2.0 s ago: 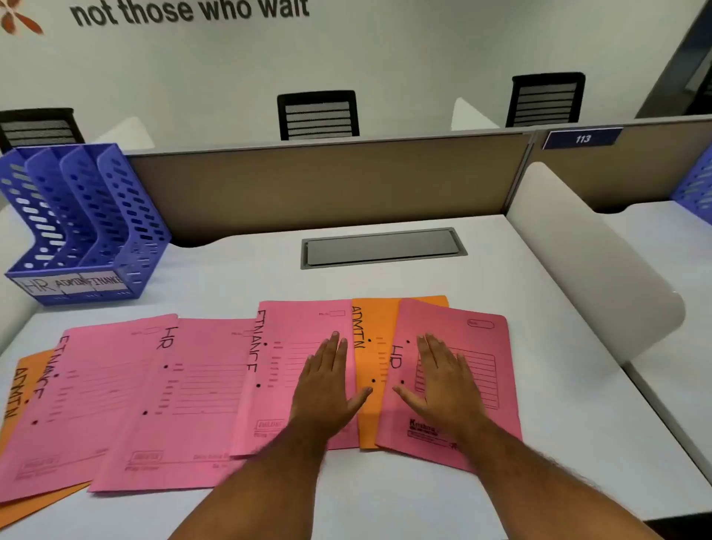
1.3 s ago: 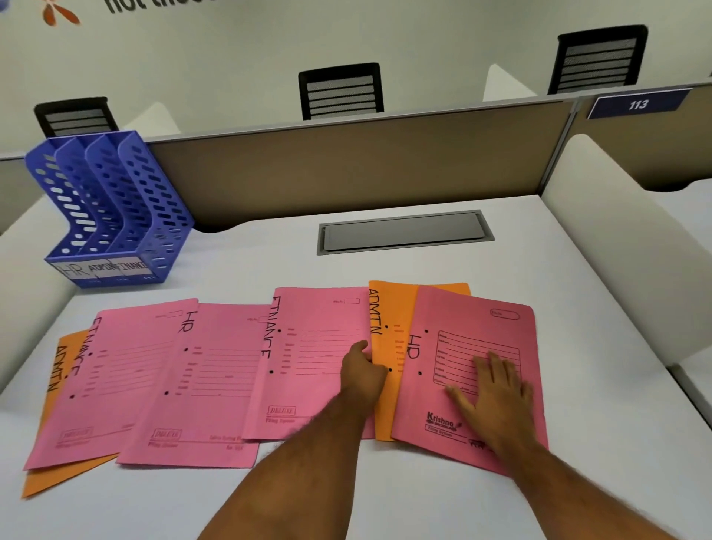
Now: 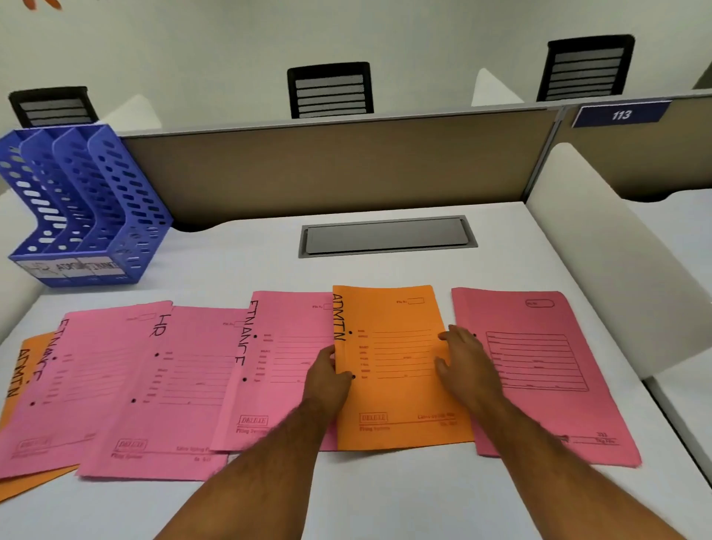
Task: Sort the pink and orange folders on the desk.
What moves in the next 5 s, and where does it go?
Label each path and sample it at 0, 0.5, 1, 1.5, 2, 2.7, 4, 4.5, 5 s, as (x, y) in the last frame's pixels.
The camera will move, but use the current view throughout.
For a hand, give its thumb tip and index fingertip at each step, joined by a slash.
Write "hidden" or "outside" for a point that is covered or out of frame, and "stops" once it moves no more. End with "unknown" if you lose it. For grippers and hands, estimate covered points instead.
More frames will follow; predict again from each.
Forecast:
orange ADMIN folder: (395, 365) (342, 357) (320, 371) (350, 371) (312, 358) (276, 387) (348, 297) (385, 329) (269, 361)
pink FINANCE folder: (278, 367) (278, 367) (249, 359) (287, 353) (380, 361) stops
light pink HR folder: (172, 390) (172, 390) (172, 390) (172, 390) (172, 390) (168, 393) (150, 356) (255, 367) (251, 372)
left hand: (346, 375)/(340, 349) (284, 372)/(282, 342) (247, 387)/(231, 370) (273, 386)/(277, 364) (209, 386)/(218, 368) (136, 410)/(123, 395) (112, 362)/(107, 338) (223, 374)/(221, 356) (113, 395)/(113, 375)
right hand: (437, 360)/(441, 336) (374, 354)/(398, 328) (362, 367)/(371, 356) (394, 375)/(399, 364) (354, 356)/(358, 346) (315, 377)/(325, 364) (374, 331)/(382, 321) (410, 363)/(416, 354) (306, 364)/(313, 355)

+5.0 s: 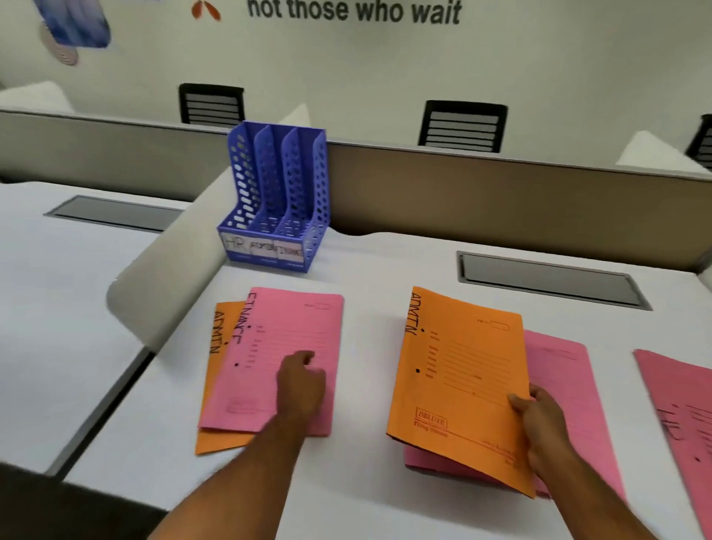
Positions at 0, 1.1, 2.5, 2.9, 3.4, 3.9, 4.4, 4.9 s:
orange ADMIN folder: (465, 381) (503, 384) (316, 366) (282, 357) stops
pink FINANCE folder: (278, 359) (395, 376) (398, 383) stops
orange ADMIN folder: (219, 351) (219, 351) (216, 348) (202, 413) (197, 407) hidden hidden hidden
left hand: (320, 377)/(315, 357) (352, 380)/(350, 368) (232, 361)/(231, 349) (246, 379)/(233, 351) (234, 354)/(235, 343) (235, 364)/(230, 350) (239, 362)/(233, 338) (341, 391)/(341, 360)
right hand: (515, 394)/(515, 386) (546, 417)/(540, 406) (354, 367)/(364, 355) (314, 374)/(336, 342) (315, 377)/(331, 355) (320, 378)/(334, 353) (320, 374)/(338, 350) (411, 390)/(426, 368)

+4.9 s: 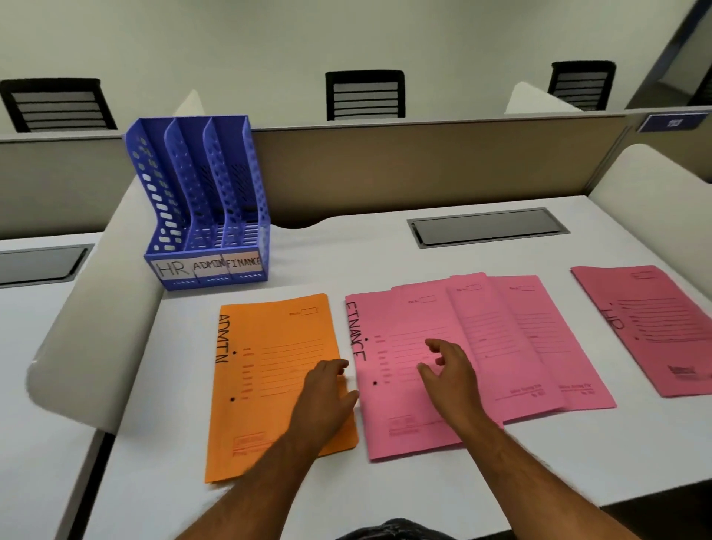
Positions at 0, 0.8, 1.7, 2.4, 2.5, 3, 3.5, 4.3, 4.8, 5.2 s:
pink FINANCE folder: (547, 340) (547, 340) (547, 340) (547, 340) (547, 340) (547, 340) (479, 330) (424, 351) (375, 366) (359, 353)
light pink HR folder: (498, 343) (498, 343) (434, 357) (429, 354) (435, 348) (473, 345) (549, 343) stops
pink FINANCE folder: (412, 367) (455, 350) (573, 346) (570, 343) (587, 332) (612, 307) (567, 352) (531, 336) (449, 352) (427, 357)
left hand: (356, 393)/(343, 361) (397, 355)/(387, 337) (443, 373)/(407, 349) (457, 354)/(446, 338) (463, 349)/(452, 332) (531, 343)/(516, 324) (514, 351)/(482, 337) (409, 356)/(388, 344) (379, 359)/(371, 360) (395, 377)/(373, 355)
right hand: (424, 366)/(430, 340) (502, 365)/(498, 341) (616, 357)/(611, 343) (615, 362)/(611, 347) (626, 359)/(622, 342) (649, 340)/(640, 330) (615, 374)/(609, 361) (574, 354)/(567, 341) (488, 360)/(487, 338) (464, 369)/(476, 342)

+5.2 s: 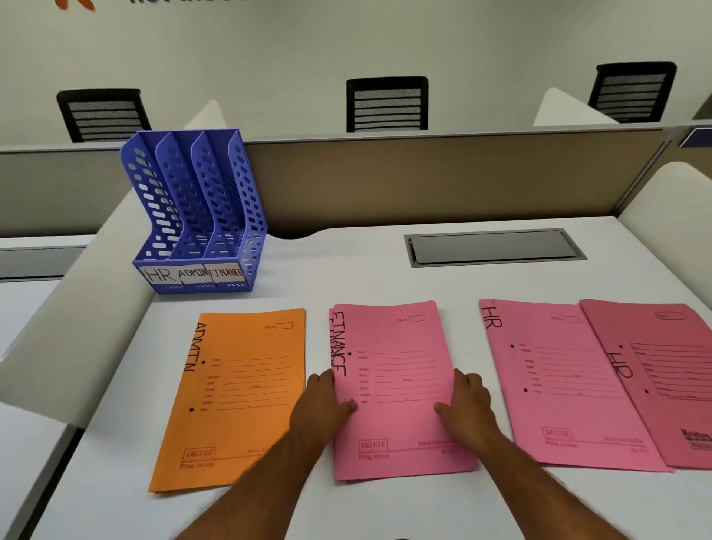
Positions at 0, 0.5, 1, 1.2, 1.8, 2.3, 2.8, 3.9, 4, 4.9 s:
dark pink HR folder: (662, 379) (662, 379) (662, 379) (662, 379) (662, 379) (636, 381) (549, 368) (488, 372) (487, 369) (501, 367)
left hand: (357, 405)/(340, 378) (351, 430)/(338, 392) (352, 424)/(337, 379) (397, 403)/(382, 358) (631, 408)/(608, 382) (663, 408)/(671, 404) (581, 386)/(568, 367) (513, 400)/(484, 379) (511, 397)/(482, 376) (493, 390)/(463, 364)
right hand: (436, 404)/(454, 376) (432, 395)/(452, 365) (435, 399)/(451, 367) (471, 394)/(479, 366) outside outside (655, 420)/(676, 386) (611, 413)/(603, 381) (611, 412)/(603, 376) (566, 394)/(569, 367)

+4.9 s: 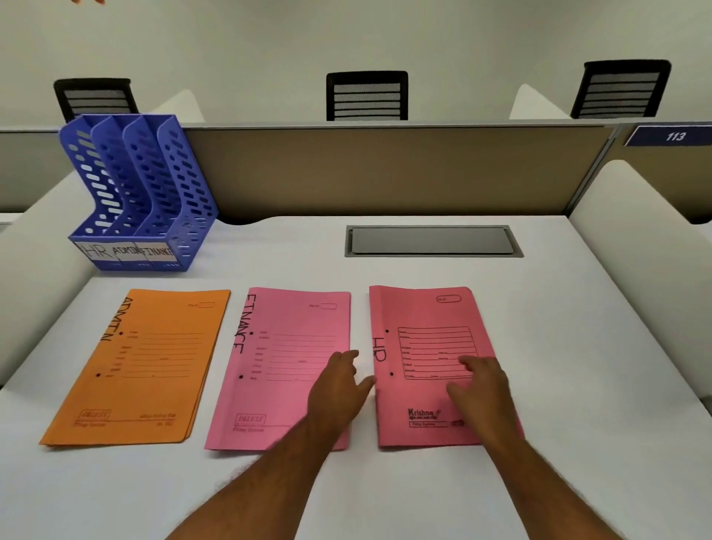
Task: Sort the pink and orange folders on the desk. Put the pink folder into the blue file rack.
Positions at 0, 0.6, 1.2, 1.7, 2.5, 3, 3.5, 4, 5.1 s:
dark pink HR folder: (436, 362) (478, 358) stops
pink FINANCE folder: hidden hidden hidden (359, 354) (359, 354) (359, 354) (359, 354) (359, 354) (326, 373)
pink FINANCE folder: (287, 365) (287, 369) (286, 366) (278, 356) (25, 177) (52, 143) (101, 132) (115, 144) (109, 171)
left hand: (375, 375)/(356, 349) (235, 381)/(237, 371) (235, 378)/(236, 370) (226, 356)/(235, 349) (10, 236)/outside (54, 196)/(41, 186) (100, 185)/(86, 176) (117, 197)/(113, 195) (236, 360)/(236, 345)
right hand: (449, 384)/(460, 358) (314, 396)/(340, 368) (315, 399)/(336, 367) (270, 382)/(296, 353) (40, 289)/(64, 247) (80, 241)/(93, 210) (129, 226)/(140, 201) (143, 226)/(156, 210) (237, 382)/(271, 357)

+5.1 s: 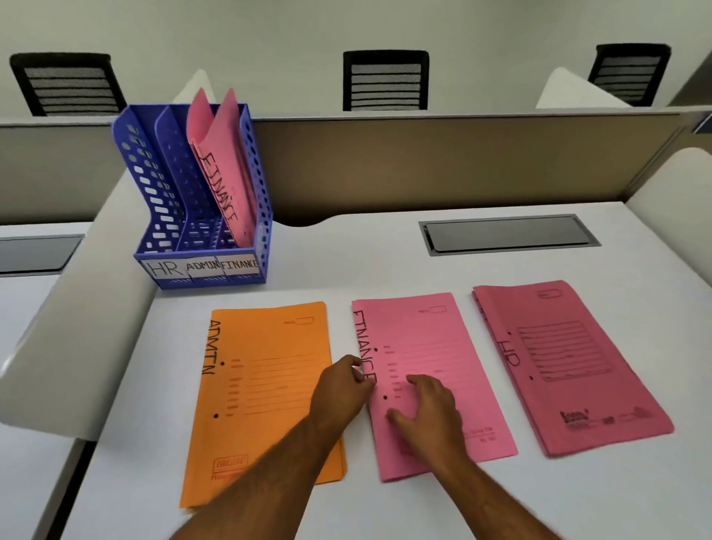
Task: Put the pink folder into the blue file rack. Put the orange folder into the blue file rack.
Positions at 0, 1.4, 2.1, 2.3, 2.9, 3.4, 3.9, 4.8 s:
orange ADMIN folder: (265, 395) (265, 395) (265, 395) (265, 395) (265, 395) (277, 394) (274, 393) (121, 341)
pink FINANCE folder: (425, 379) (189, 163) (175, 123) (198, 148) (213, 171) stops
left hand: (375, 382)/(366, 365) (184, 215)/(161, 200) (181, 182)/(169, 178) (192, 195)/(190, 197) (207, 296)/(209, 299) (208, 383)/(204, 372) (208, 402)/(204, 391) (39, 352)/(22, 341)
right hand: (387, 406)/(410, 374) (193, 257)/(202, 217) (194, 211)/(207, 188) (207, 224)/(218, 204) (243, 293)/(254, 267) (277, 401)/(293, 368) (283, 424)/(297, 376) (110, 399)/(134, 342)

